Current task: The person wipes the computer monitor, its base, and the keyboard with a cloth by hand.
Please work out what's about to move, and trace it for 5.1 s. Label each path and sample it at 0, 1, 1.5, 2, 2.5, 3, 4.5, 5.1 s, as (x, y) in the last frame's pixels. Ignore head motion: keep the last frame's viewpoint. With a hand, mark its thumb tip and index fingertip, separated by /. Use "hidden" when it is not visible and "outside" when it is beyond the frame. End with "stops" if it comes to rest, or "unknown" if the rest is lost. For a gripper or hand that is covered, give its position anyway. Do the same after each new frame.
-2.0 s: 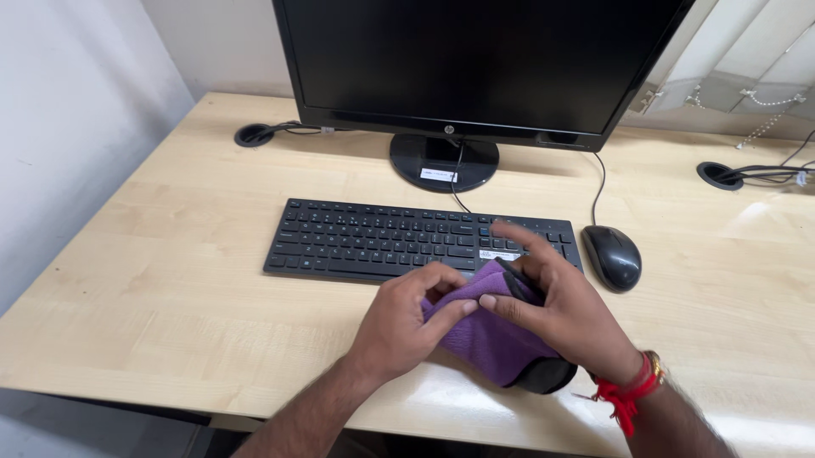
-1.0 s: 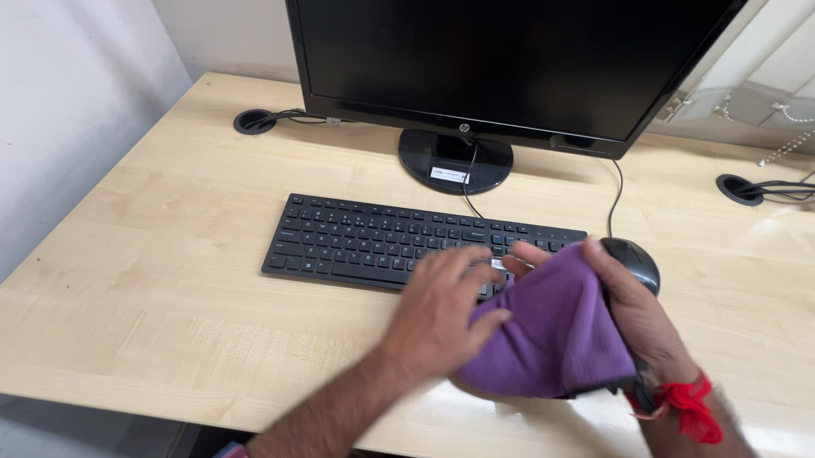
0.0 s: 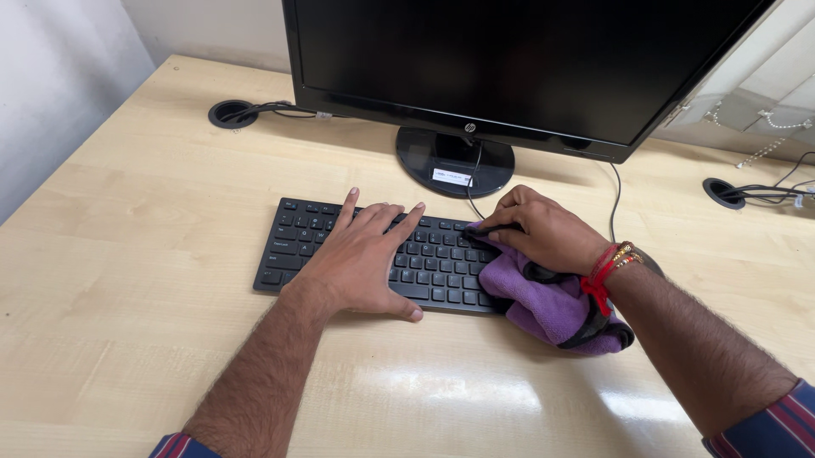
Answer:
purple and grey cloth: (548, 300) (527, 309) (480, 322) (430, 328) (462, 326) (435, 326) (495, 365) (494, 372)
left hand: (415, 328)/(417, 210) (344, 316)/(335, 183) (309, 322)/(288, 178) (302, 316)/(262, 168) (299, 315)/(268, 173) stops
right hand: (492, 240)/(478, 229) (448, 233)/(436, 221) (356, 221)/(341, 213) (292, 216)/(275, 205) (348, 223)/(336, 215) (326, 220)/(311, 211) (441, 230)/(432, 222) (444, 244)/(435, 231)

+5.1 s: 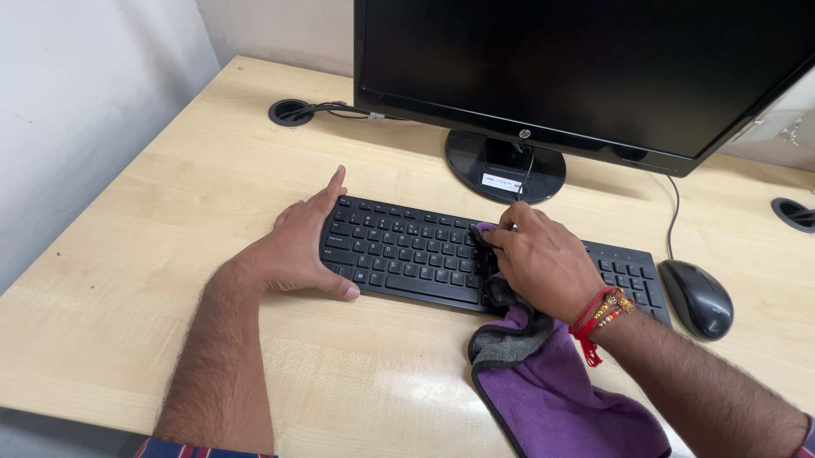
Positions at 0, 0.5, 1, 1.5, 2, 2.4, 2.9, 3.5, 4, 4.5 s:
purple and grey cloth: (548, 379) (551, 362) (549, 359) (520, 344) (471, 329) (493, 331) (483, 329) stops
right hand: (502, 247)/(491, 234) (486, 221)/(480, 206) (495, 220)/(487, 205) (423, 205)/(414, 196) (365, 197)/(353, 191) (442, 211)/(433, 204) (386, 202)/(368, 197) (370, 206)/(352, 204) (372, 203)/(354, 200) (376, 200)/(359, 193)

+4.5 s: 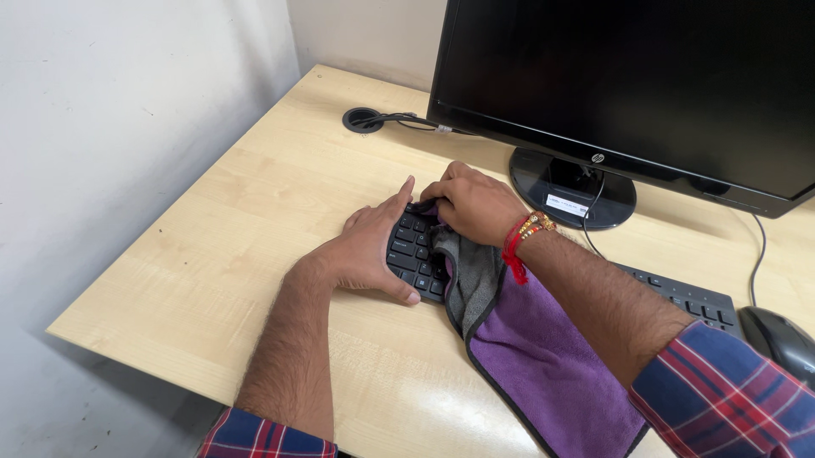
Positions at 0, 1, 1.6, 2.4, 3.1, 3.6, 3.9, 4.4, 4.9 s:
purple and grey cloth: (535, 343) (544, 363) (552, 371) (558, 379) (583, 398) (583, 394) (601, 403) (604, 396) (611, 399)
right hand: (443, 207)/(427, 199) (511, 226)/(494, 217) (505, 242)/(487, 235) (523, 247)/(504, 237) (577, 270)/(560, 256) (583, 253)/(568, 244) (631, 268)/(614, 254) (591, 260)/(572, 253) (596, 256)/(578, 248)

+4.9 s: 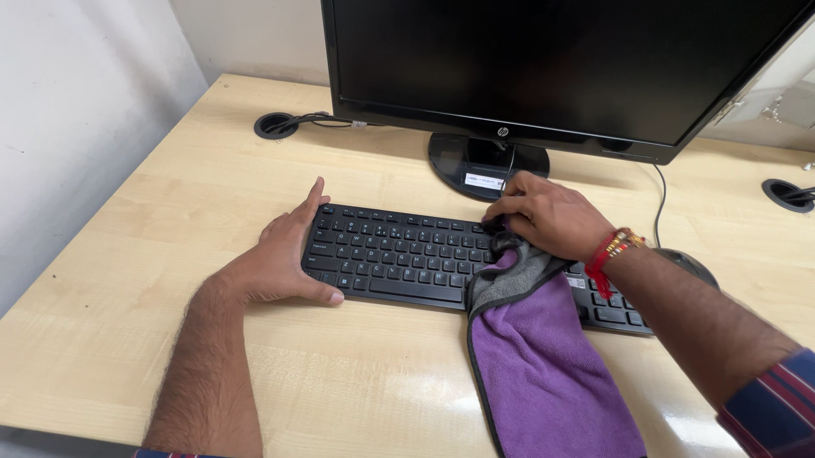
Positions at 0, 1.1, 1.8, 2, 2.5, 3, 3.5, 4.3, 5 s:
purple and grey cloth: (541, 354) (547, 370) (533, 371) (537, 370) (541, 369) (549, 368) (564, 369) (566, 371) (572, 371)
left hand: (347, 308)/(313, 180) (348, 306)/(312, 179) (384, 317)/(382, 190) (482, 327)/(508, 215) (489, 325)/(526, 216) (493, 327)/(524, 216) (503, 338)/(525, 216) stops
right hand: (510, 223)/(494, 218) (551, 246)/(532, 241) (560, 250)/(538, 239) (557, 248)/(536, 239) (579, 251)/(561, 239) (595, 253)/(574, 241) (613, 257)/(594, 245) (618, 252)/(599, 244) (592, 246)/(572, 229)

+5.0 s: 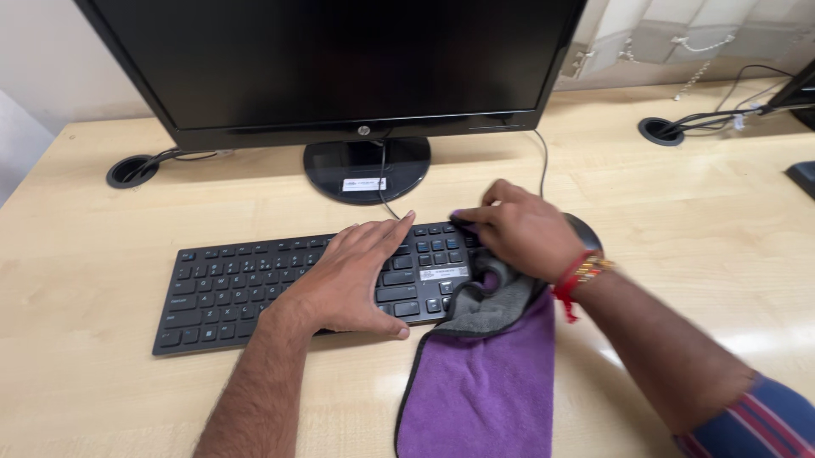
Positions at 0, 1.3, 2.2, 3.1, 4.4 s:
purple and grey cloth: (481, 361) (477, 357) (487, 367) (491, 368) (491, 389)
left hand: (399, 347)/(404, 216) (396, 348)/(396, 207) (401, 344)/(400, 209) (401, 343)/(402, 208) (482, 318)/(512, 205)
right hand: (480, 231)/(460, 217) (426, 224)/(413, 216) (524, 238)/(518, 224) (524, 232)/(514, 225) (543, 263)/(535, 255)

